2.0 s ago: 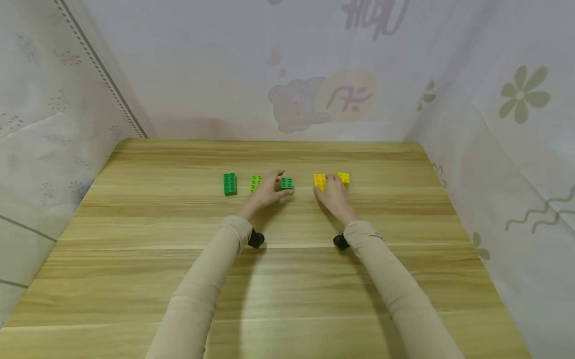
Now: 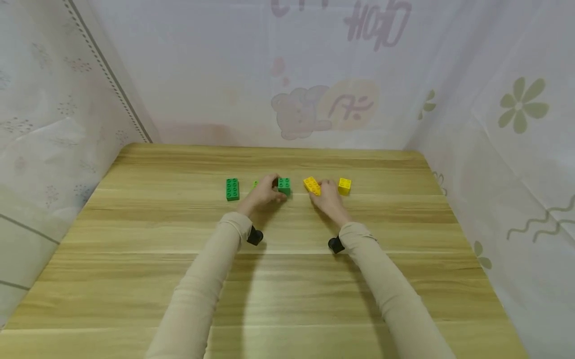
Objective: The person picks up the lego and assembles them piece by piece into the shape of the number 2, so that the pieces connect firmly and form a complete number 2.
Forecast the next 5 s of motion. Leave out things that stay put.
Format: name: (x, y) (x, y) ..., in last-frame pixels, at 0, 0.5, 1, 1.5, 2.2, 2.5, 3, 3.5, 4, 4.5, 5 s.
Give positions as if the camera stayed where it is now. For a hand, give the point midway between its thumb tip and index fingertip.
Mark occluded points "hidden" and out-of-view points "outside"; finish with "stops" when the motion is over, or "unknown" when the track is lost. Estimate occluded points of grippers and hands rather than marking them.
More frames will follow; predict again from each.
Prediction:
small dark green square brick: (284, 185) (279, 179) (274, 178) (273, 181) (278, 184) (282, 183) (286, 183) (288, 186) stops
long orange-yellow brick: (312, 185) (306, 184) (297, 187) (295, 193) (295, 194) (296, 194) stops
left hand: (277, 189) (272, 182) (265, 181) (264, 185) (271, 187) (274, 186) (278, 187) (281, 190) stops
right hand: (307, 189) (301, 187) (292, 189) stops

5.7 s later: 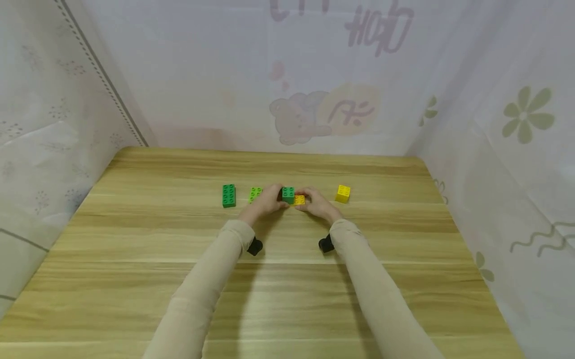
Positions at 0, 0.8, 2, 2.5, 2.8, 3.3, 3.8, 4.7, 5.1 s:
long lime green brick: (255, 193) (255, 193) (257, 194) (258, 194) (258, 191) (259, 185) (261, 179) (266, 174) (268, 172)
left hand: (280, 198) (247, 186) (248, 205) (247, 205) (247, 203) (248, 195) (250, 189) (255, 184) (257, 182)

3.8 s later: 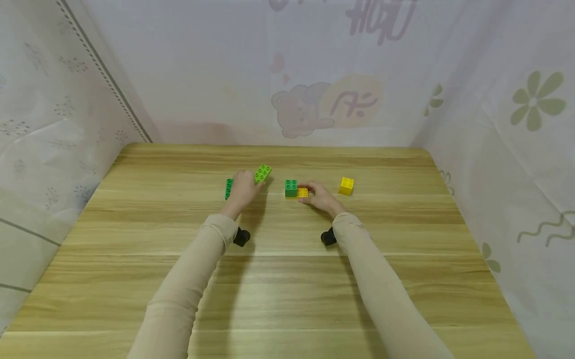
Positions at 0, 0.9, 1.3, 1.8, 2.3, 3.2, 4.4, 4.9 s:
long lime green brick: (262, 174) (268, 168) (270, 166) (274, 165) (283, 165) (291, 170) (297, 178) (298, 182)
left hand: (252, 184) (257, 178) (259, 177) (264, 174) (271, 175) (278, 177) (284, 183) (284, 183)

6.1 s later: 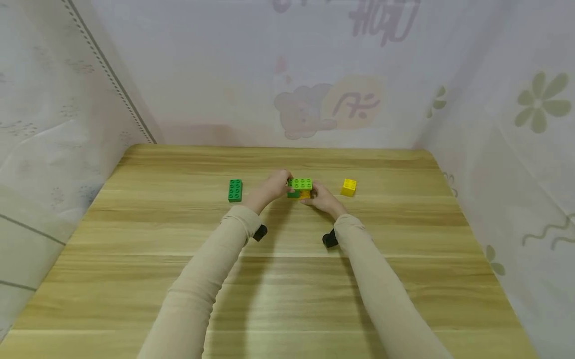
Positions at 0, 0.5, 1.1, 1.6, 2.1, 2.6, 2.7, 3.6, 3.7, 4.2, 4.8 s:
right hand: (293, 194) (293, 195) (293, 196) (304, 191) (321, 185) (335, 183) (339, 182) (350, 185) (349, 186) (343, 186) (342, 188)

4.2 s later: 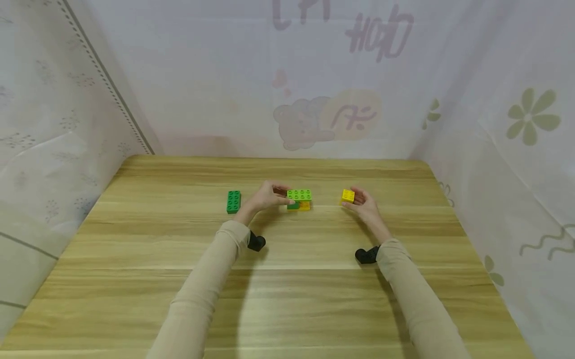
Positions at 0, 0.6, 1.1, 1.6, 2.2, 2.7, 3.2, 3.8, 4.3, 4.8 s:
small yellow square brick: (348, 196) (347, 197) (346, 198) (345, 191) (341, 187) (328, 181) (319, 180) (311, 180) (307, 182) (306, 185)
right hand: (342, 196) (341, 198) (341, 198) (339, 193) (334, 188) (321, 182) (311, 180) (302, 180) (298, 182) (297, 185)

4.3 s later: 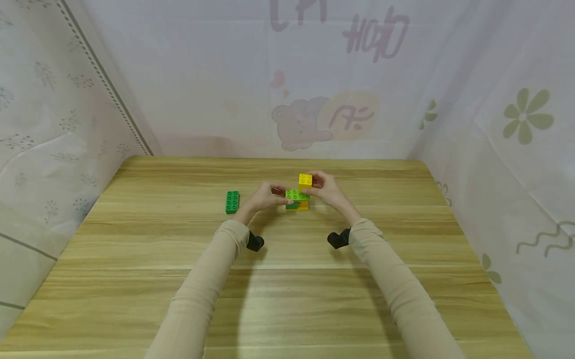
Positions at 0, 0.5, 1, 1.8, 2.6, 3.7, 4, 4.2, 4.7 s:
right hand: (296, 182) (295, 185) (296, 187) (297, 189) stops

